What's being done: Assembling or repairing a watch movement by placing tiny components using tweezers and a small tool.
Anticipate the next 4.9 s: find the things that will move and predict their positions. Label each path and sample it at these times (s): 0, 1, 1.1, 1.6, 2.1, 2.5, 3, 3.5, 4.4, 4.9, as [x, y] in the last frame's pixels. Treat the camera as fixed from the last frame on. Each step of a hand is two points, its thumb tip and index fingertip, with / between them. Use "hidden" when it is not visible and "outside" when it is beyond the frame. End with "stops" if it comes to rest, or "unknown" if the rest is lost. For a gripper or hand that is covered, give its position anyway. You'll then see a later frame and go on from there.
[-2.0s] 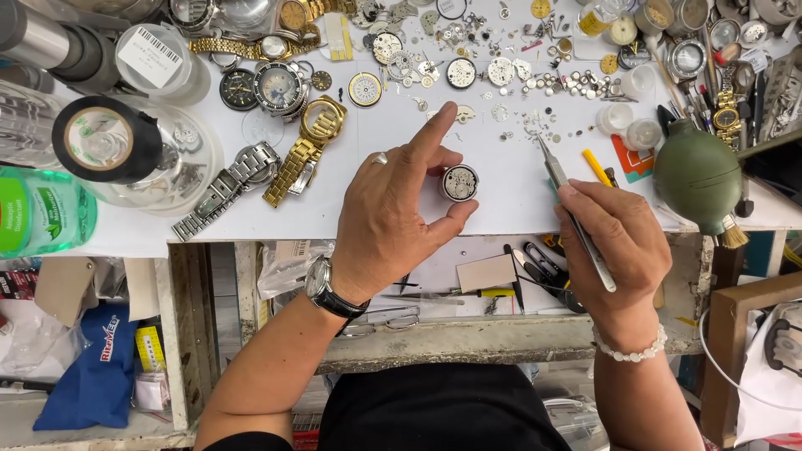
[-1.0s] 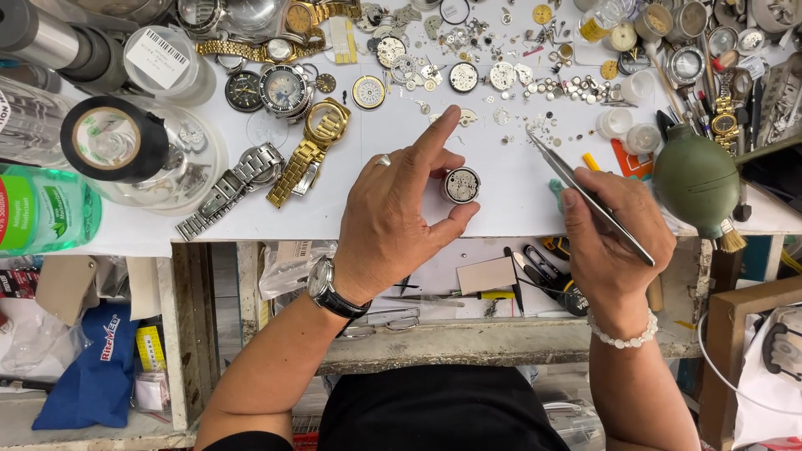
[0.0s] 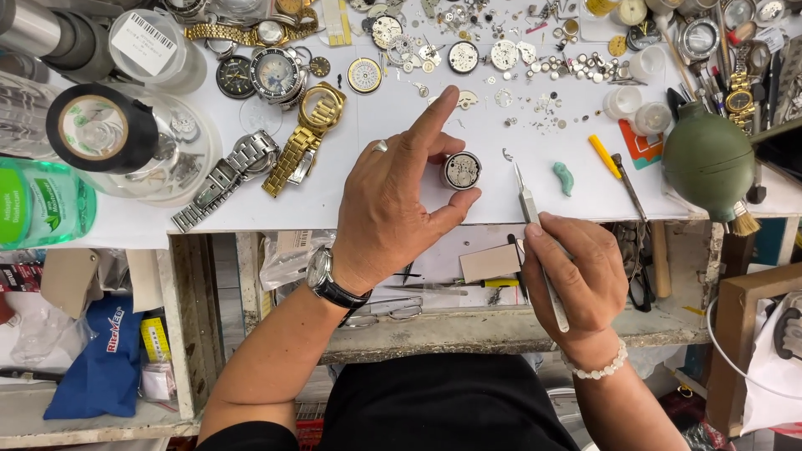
steel tweezers: [540, 244] [571, 244] [566, 246] [551, 240] [555, 241] [546, 237] [545, 238] [544, 237] [547, 232] [548, 231]
tiny curved metal watch part: [508, 154] [508, 154] [508, 154] [513, 156] [482, 165] [465, 170] hidden hidden hidden hidden
right hand: [532, 236]/[531, 232] [557, 234]/[572, 225] [553, 236]/[562, 231] [542, 231]/[545, 231] [541, 240]/[551, 232] [530, 235]/[537, 227] [525, 235]/[533, 227] [526, 235]/[536, 225] [528, 226]/[537, 215] [532, 225]/[539, 216]

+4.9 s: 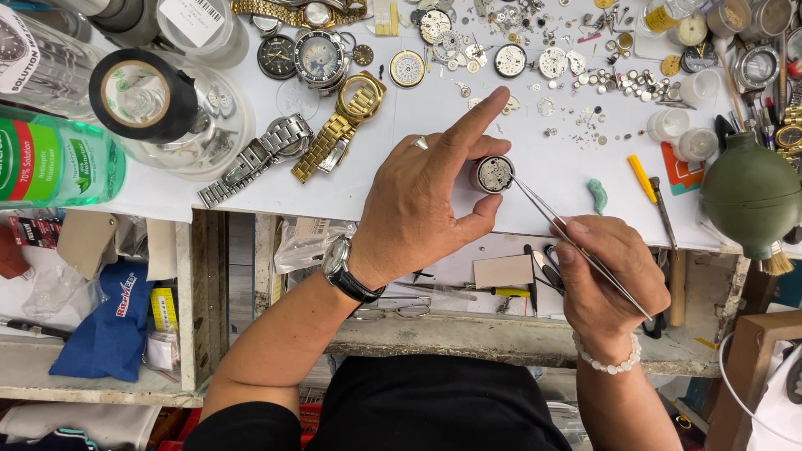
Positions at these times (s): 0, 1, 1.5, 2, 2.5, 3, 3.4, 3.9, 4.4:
steel tweezers: [581, 248] [665, 219] [616, 227] [618, 222] stops
round watch movement in holder: [494, 174] [505, 168] stops
left hand: [488, 194]/[494, 104] [506, 193]/[496, 97] stops
right hand: [564, 239]/[574, 232] [645, 205]/[687, 166] [607, 215]/[622, 202] [607, 209]/[620, 197] stops

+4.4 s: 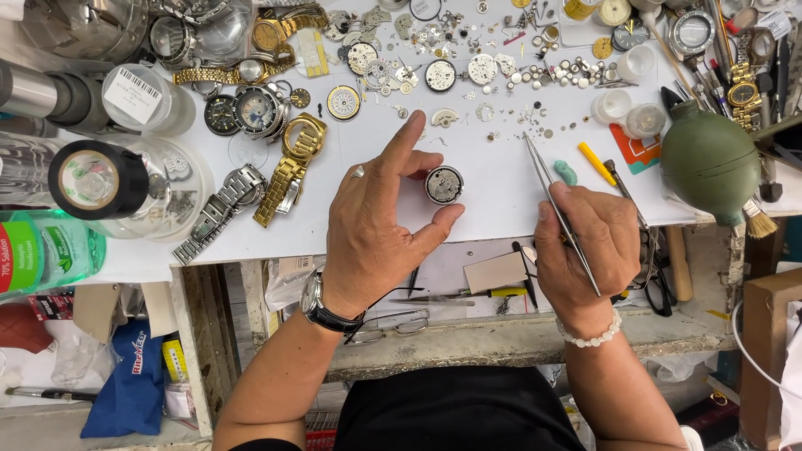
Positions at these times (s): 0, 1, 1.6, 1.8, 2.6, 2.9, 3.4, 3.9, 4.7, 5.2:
steel tweezers: [561, 215] [513, 253] [513, 254] [512, 253] [513, 253] [528, 249] [580, 213] [578, 205] [588, 214] [575, 219]
right hand: [551, 200]/[558, 192] [500, 248]/[503, 243] [500, 249]/[502, 244] [500, 249]/[501, 244] [499, 252]/[504, 241] [513, 247]/[525, 233] [567, 199]/[580, 187] [565, 196]/[577, 185] [576, 201]/[586, 191] [561, 208]/[572, 199]

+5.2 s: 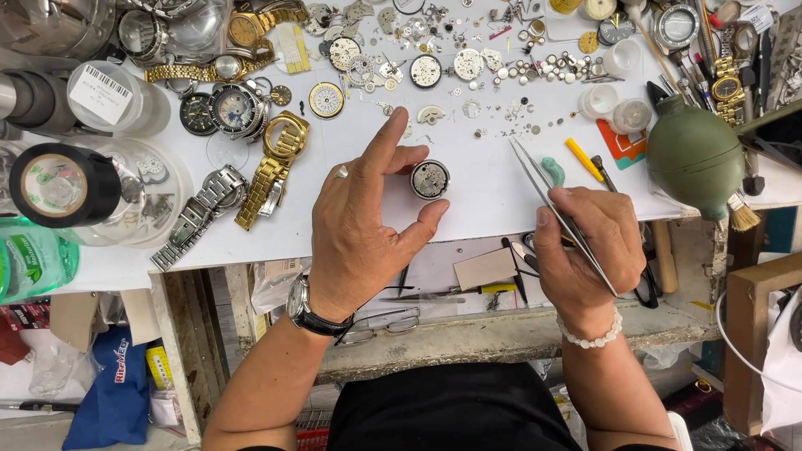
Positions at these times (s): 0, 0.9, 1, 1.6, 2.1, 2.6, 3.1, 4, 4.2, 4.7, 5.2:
steel tweezers: [563, 217] [562, 214] [562, 215] [549, 226] [538, 236] [468, 263] [471, 261] [476, 262] [476, 264] [476, 263] [488, 263]
right hand: [549, 205]/[559, 196] [547, 203]/[556, 194] [548, 201]/[554, 194] [542, 215]/[551, 204] [541, 222]/[551, 218] [495, 250]/[500, 244] [494, 250]/[497, 245] [500, 252]/[508, 243] [496, 250]/[503, 241] [494, 250]/[502, 241] [511, 257]/[522, 237]

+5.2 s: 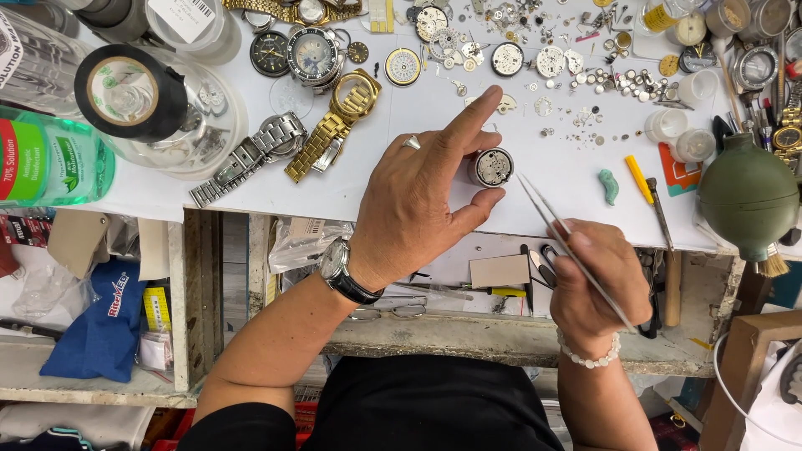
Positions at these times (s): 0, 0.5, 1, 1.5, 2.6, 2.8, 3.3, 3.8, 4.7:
steel tweezers: [576, 253] [667, 248] [628, 261] stops
small dark screwdriver: [660, 213] [660, 213] [660, 213] [677, 221] [539, 167] [539, 167] [540, 167] [538, 166] [535, 173]
left hand: [494, 190]/[488, 104] [505, 197]/[490, 102] [506, 196]/[495, 103] [510, 206]/[504, 135] [502, 189]/[497, 161] stops
right hand: [562, 258]/[578, 240] [638, 238]/[639, 200] [680, 212]/[703, 182] [645, 198]/[671, 195] [535, 165]/[587, 155] [533, 167]/[585, 154] [527, 163]/[582, 149] [525, 163]/[577, 149] [529, 161]/[557, 147]

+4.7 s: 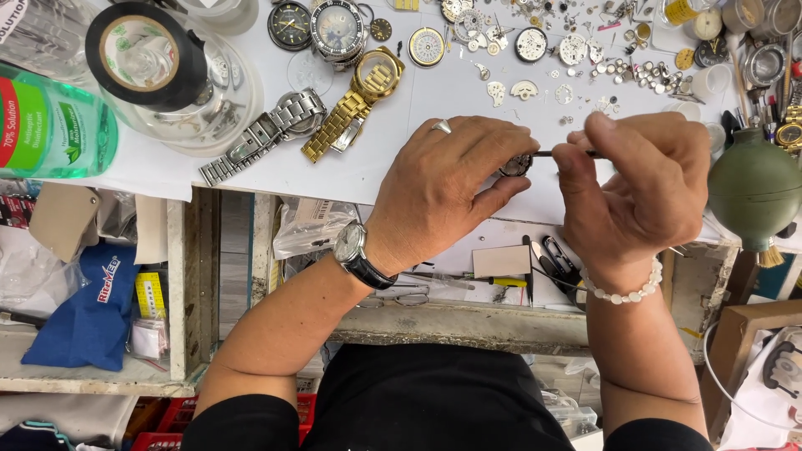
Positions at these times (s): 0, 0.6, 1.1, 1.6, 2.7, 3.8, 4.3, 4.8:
steel tweezers: [672, 249] [672, 249] [672, 249] [672, 249] [672, 249] [631, 216] [667, 232] [660, 223]
small dark screwdriver: [574, 154] [573, 149] [572, 148] [568, 145] [570, 146] [704, 182] stops
left hand: [528, 175]/[528, 146] [528, 175]/[530, 145] [530, 174]/[528, 147] [529, 172]/[527, 146] [528, 172]/[527, 149] [526, 185]/[535, 99] [517, 185]/[540, 96] [514, 182]/[537, 98]
right hand: [565, 143]/[601, 128] [562, 137]/[593, 121] [564, 136]/[590, 118] [569, 139]/[593, 112] [567, 142]/[591, 121] [645, 225]/[648, 213] [615, 213]/[623, 189] [602, 206]/[615, 185]

